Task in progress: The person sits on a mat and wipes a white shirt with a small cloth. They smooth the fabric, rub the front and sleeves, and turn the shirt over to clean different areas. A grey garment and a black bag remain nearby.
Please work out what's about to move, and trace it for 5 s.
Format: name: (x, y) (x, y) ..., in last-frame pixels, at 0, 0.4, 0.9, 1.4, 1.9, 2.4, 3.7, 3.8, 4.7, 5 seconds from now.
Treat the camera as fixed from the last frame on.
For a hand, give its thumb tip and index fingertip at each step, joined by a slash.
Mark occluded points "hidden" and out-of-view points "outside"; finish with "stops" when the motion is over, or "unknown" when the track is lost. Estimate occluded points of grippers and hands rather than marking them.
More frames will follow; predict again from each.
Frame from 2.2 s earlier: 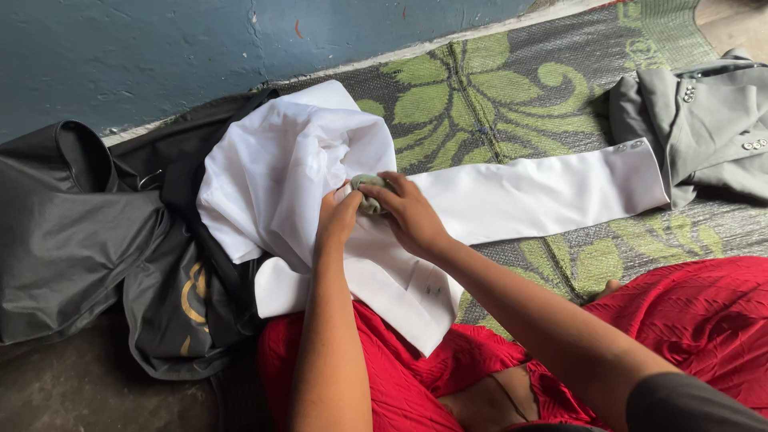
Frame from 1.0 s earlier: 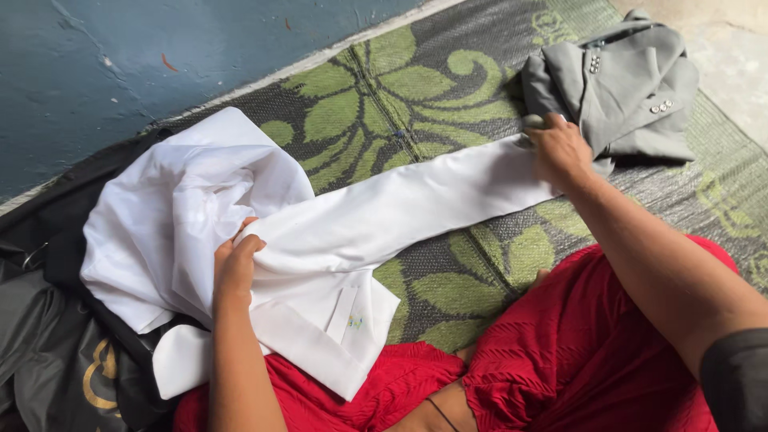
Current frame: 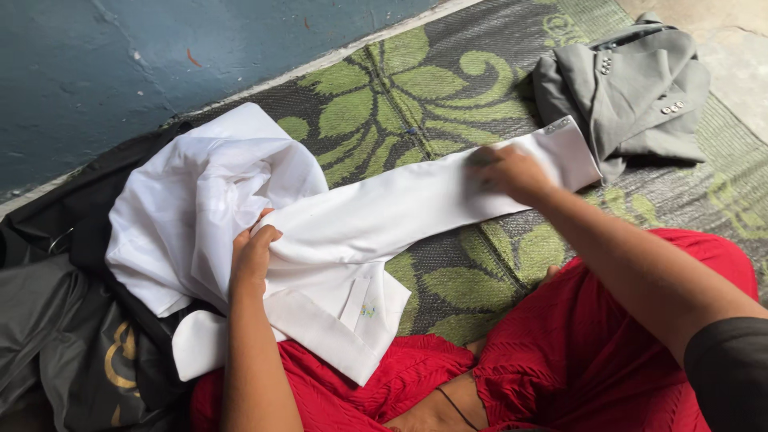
white shirt: (286, 232) (288, 232) (288, 231) (290, 235) (285, 237) (288, 234) (301, 236) stops
small green cloth: (484, 166) (472, 144) (497, 150) (538, 160) (552, 172) (529, 176) (400, 156) (386, 155) (348, 210) (379, 191)
left hand: (276, 233)/(276, 214) (280, 232)/(282, 214) (279, 233)/(280, 213) (281, 233)/(285, 216) (277, 234)/(281, 218) (280, 232)/(284, 218) (331, 195)/(305, 154) (309, 189)/(262, 155) (310, 225)/(246, 180) (307, 222)/(243, 180)
right hand: (489, 184)/(479, 179) (487, 162)/(470, 163) (509, 158)/(504, 148) (526, 170)/(524, 155) (529, 218)/(529, 185) (502, 228)/(498, 196) (409, 195)/(418, 177) (396, 206)/(402, 187) (380, 242)/(381, 221) (408, 196)/(402, 197)

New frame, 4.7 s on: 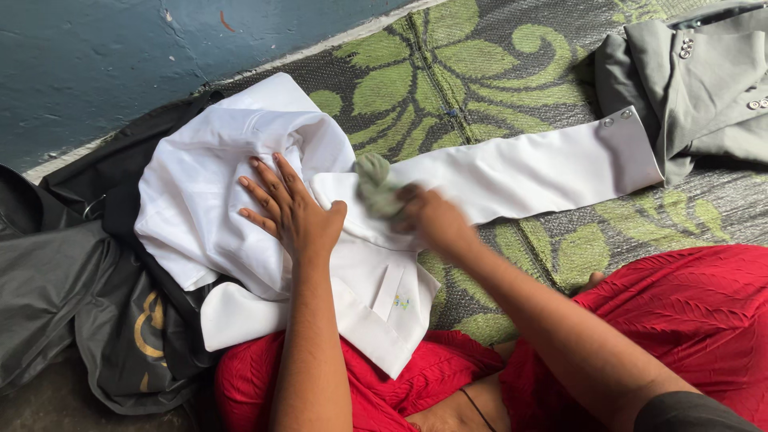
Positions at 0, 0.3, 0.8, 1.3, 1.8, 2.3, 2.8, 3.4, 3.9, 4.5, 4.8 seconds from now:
white shirt: (324, 212) (326, 214) (324, 214) (326, 212) (319, 215) (318, 231) (333, 221) stops
small green cloth: (379, 188) (414, 172) (463, 172) (438, 167) (422, 189) (633, 165) (515, 176) (670, 126) (642, 123) (636, 143) (664, 170)
left hand: (338, 204)/(273, 154) (335, 202)/(269, 154) (332, 212)/(275, 156) (331, 211)/(284, 155) (412, 229)/(402, 185) (419, 232)/(398, 202) (449, 219)/(421, 190) stops
right hand: (411, 226)/(414, 202) (446, 179)/(439, 180) (474, 198)/(486, 190) (440, 200)/(436, 195) (428, 245)/(412, 224) (633, 168)/(645, 155) (549, 208)/(514, 187) (696, 129)/(707, 121) (645, 129)/(659, 109) (653, 147)/(656, 136) (681, 153)/(680, 147)

